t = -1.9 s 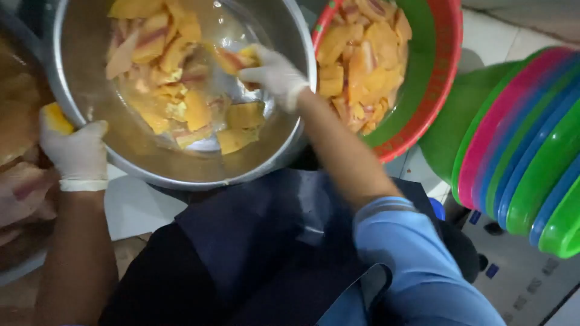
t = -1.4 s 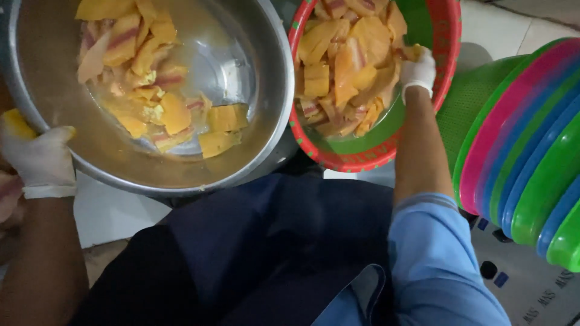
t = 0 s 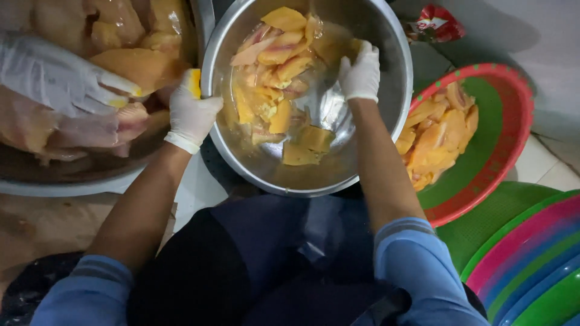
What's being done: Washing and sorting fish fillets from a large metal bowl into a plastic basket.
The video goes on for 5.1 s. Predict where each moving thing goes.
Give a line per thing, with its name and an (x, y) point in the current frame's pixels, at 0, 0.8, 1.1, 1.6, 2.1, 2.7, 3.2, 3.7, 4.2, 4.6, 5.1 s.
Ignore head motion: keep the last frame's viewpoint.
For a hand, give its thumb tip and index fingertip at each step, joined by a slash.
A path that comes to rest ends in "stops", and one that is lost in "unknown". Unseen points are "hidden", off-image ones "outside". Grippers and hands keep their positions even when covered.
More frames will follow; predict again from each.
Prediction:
round steel bowl: (306, 92) (308, 92) (308, 92) (307, 91) (308, 92) (302, 97) (292, 99) (305, 101) (305, 111) (307, 110) (314, 114)
small yellow fish fillet: (335, 45) (326, 55) (324, 60) (330, 54) (324, 43) (389, 98) (450, 153) hidden hidden hidden hidden
square yellow fish piece: (315, 139) (315, 139) (315, 139) (315, 139) (315, 139) (315, 139) (315, 139) (315, 139) (315, 139) (306, 136) (298, 135)
left hand: (222, 97)/(210, 84) (225, 97)/(210, 83) (224, 98)/(211, 84) (221, 97)/(210, 85) (220, 97)/(210, 88) (223, 98)/(215, 75) (219, 100)/(209, 76) (217, 101)/(211, 86) (213, 119)/(203, 98) (211, 111)/(205, 90) (216, 98)/(208, 91)
right hand: (347, 59)/(353, 42) (322, 67)/(336, 37) (322, 72)/(331, 55) (327, 65)/(330, 51) (322, 68)/(325, 47) (401, 101)/(385, 77) (464, 149)/(468, 141) (314, 144)/(312, 119) (328, 131)/(330, 106) (306, 146)/(316, 129) (299, 145)/(303, 131)

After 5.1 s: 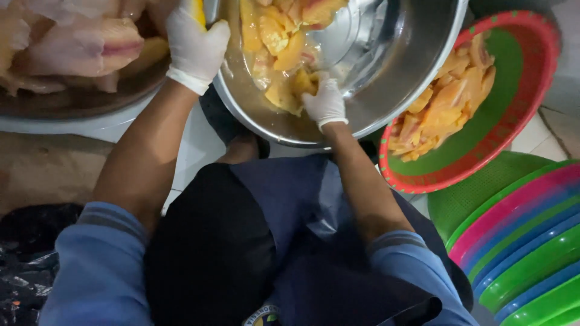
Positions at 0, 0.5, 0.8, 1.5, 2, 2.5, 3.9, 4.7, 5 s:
square yellow fish piece: (305, 83) (336, 76) (336, 76) (336, 76) (324, 73) (315, 94) hidden hidden hidden
flat yellow fish piece: (283, 96) (277, 90) (269, 93) (271, 94) (309, 85) (307, 111) hidden hidden hidden
pink-tinged yellow fish piece: hidden hidden hidden hidden hidden hidden hidden (274, 99) (300, 100)
right hand: (306, 94)/(311, 79) (272, 103)/(278, 74) (265, 106)/(265, 79) (270, 100)/(265, 82) (325, 86)/(329, 58) (301, 114)/(301, 106) (322, 108)/(318, 89) (276, 111)/(264, 90) (306, 98)/(302, 86)

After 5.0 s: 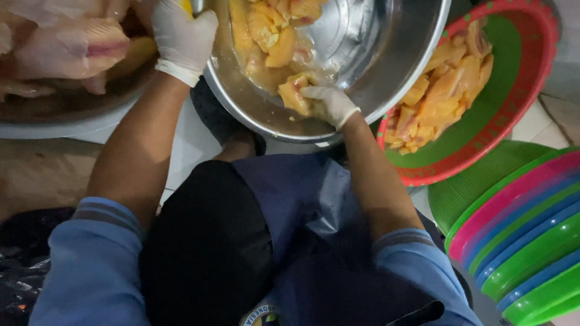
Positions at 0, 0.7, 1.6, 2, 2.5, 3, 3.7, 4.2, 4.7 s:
round steel bowl: (323, 49) (320, 48) (327, 35) (326, 35) (325, 35) (324, 37) (325, 44) (326, 38) (327, 33)
pink-tinged yellow fish piece: (295, 93) (437, 131) hidden hidden hidden hidden hidden hidden hidden
small yellow fish piece: hidden hidden (283, 49) (291, 70) (277, 87) (270, 103) (296, 109) hidden hidden
pale pink fish fillet: hidden hidden hidden hidden (284, 62) (284, 62) (284, 62) (284, 62) (272, 67)
left hand: (208, 14)/(199, 2) (212, 12)/outside (204, 12)/(193, 4) (207, 10)/(199, 3) (209, 10)/(201, 5) (209, 11)/(199, 2) (211, 11)/outside unknown
right hand: (301, 91)/(298, 79) (445, 133)/(443, 124) (269, 51)/(291, 48) (292, 80)/(291, 50) (274, 102)/(273, 68) (271, 114)/(264, 101) (298, 112)/(288, 103) (369, 76)/(369, 64) (285, 82)/(286, 76)

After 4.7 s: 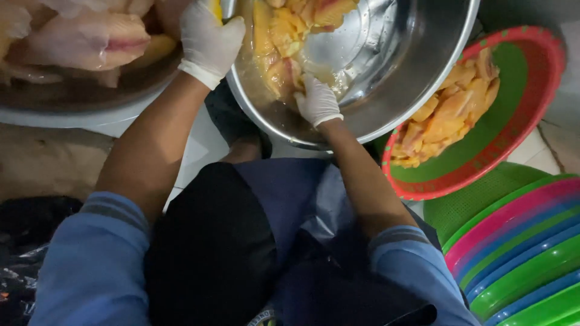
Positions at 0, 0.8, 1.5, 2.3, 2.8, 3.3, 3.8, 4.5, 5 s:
round steel bowl: (350, 53) (344, 59) (333, 59) (348, 51) (348, 53) (347, 58) (347, 59) (348, 54) (349, 52)
pale pink fish fillet: (288, 78) (338, 95) (461, 122) hidden hidden hidden hidden hidden hidden
thin yellow fish fillet: hidden hidden hidden (305, 77) (282, 109) (300, 103) (367, 41) (373, 45) (373, 45)
ragged yellow fish piece: hidden hidden hidden hidden hidden hidden (285, 39) (284, 38) (322, 70)
left hand: (237, 19)/(228, 12) (232, 19)/(223, 13) (231, 19)/outside (237, 20)/(228, 8) (238, 19)/(230, 2) (237, 22)/(229, 13) (241, 18)/outside (235, 19)/outside (237, 18)/outside
right hand: (299, 94)/(301, 87) (353, 103)/(355, 108) (474, 102)/(477, 90) (309, 87)/(307, 62) (280, 117)/(279, 112) (308, 101)/(294, 81) (361, 56)/(373, 22) (276, 45)/(295, 30) (318, 78)/(321, 60)

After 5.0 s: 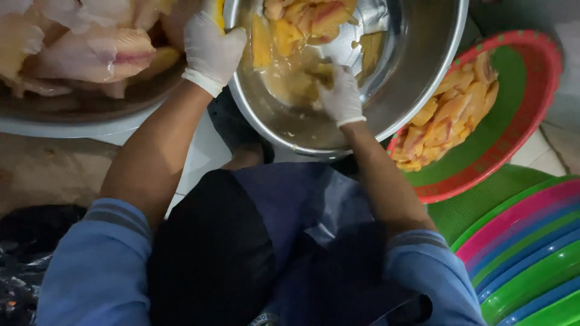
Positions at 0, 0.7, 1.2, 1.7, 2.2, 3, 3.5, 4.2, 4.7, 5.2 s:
round steel bowl: (346, 58) (346, 60) (344, 59) (344, 57) (345, 48) (343, 56) (343, 62) (318, 54) (332, 56) (340, 57)
thin yellow fish fillet: (372, 51) (372, 51) (372, 51) (372, 51) (372, 51) (372, 51) (372, 51) (372, 51) (372, 51) (310, 91)
ragged yellow fish piece: (321, 76) (280, 109) (280, 94) (262, 85) (273, 117) (285, 107) (282, 118) (447, 129) hidden hidden
left hand: (238, 28)/(227, 7) (236, 29)/(228, 12) (238, 28)/(229, 11) (237, 28)/(226, 8) (233, 31)/outside (234, 28)/outside (240, 29)/(229, 4) (241, 27)/outside (243, 26)/outside (238, 24)/(230, 3)
right hand: (317, 83)/(320, 66) (284, 121)/(280, 99) (271, 100)/(279, 91) (256, 92)/(253, 82) (272, 130)/(265, 111) (282, 117)/(277, 104) (273, 129)/(264, 101) (445, 135)/(425, 120) (404, 76)/(406, 55) (309, 109)/(308, 94)

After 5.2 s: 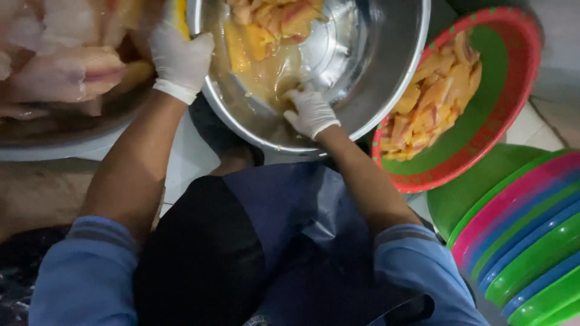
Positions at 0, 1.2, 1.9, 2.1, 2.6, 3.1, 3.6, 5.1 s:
small orange fish strip: hidden (308, 13) (281, 81) (276, 101) (278, 125) (281, 87) (258, 114) (458, 124)
left hand: (203, 34)/(192, 14) (203, 35)/(194, 11) (203, 38)/(191, 2) (203, 38)/(192, 4) (205, 36)/(191, 7) (204, 36)/(192, 19) (204, 34)/(193, 15) (210, 31)/(197, 3)
right hand: (289, 111)/(287, 95) (299, 19)/(301, 8) (283, 96)/(276, 80) (267, 115)/(266, 97) (275, 124)/(262, 118) (287, 90)/(277, 75) (259, 120)/(252, 106) (452, 125)/(450, 117)

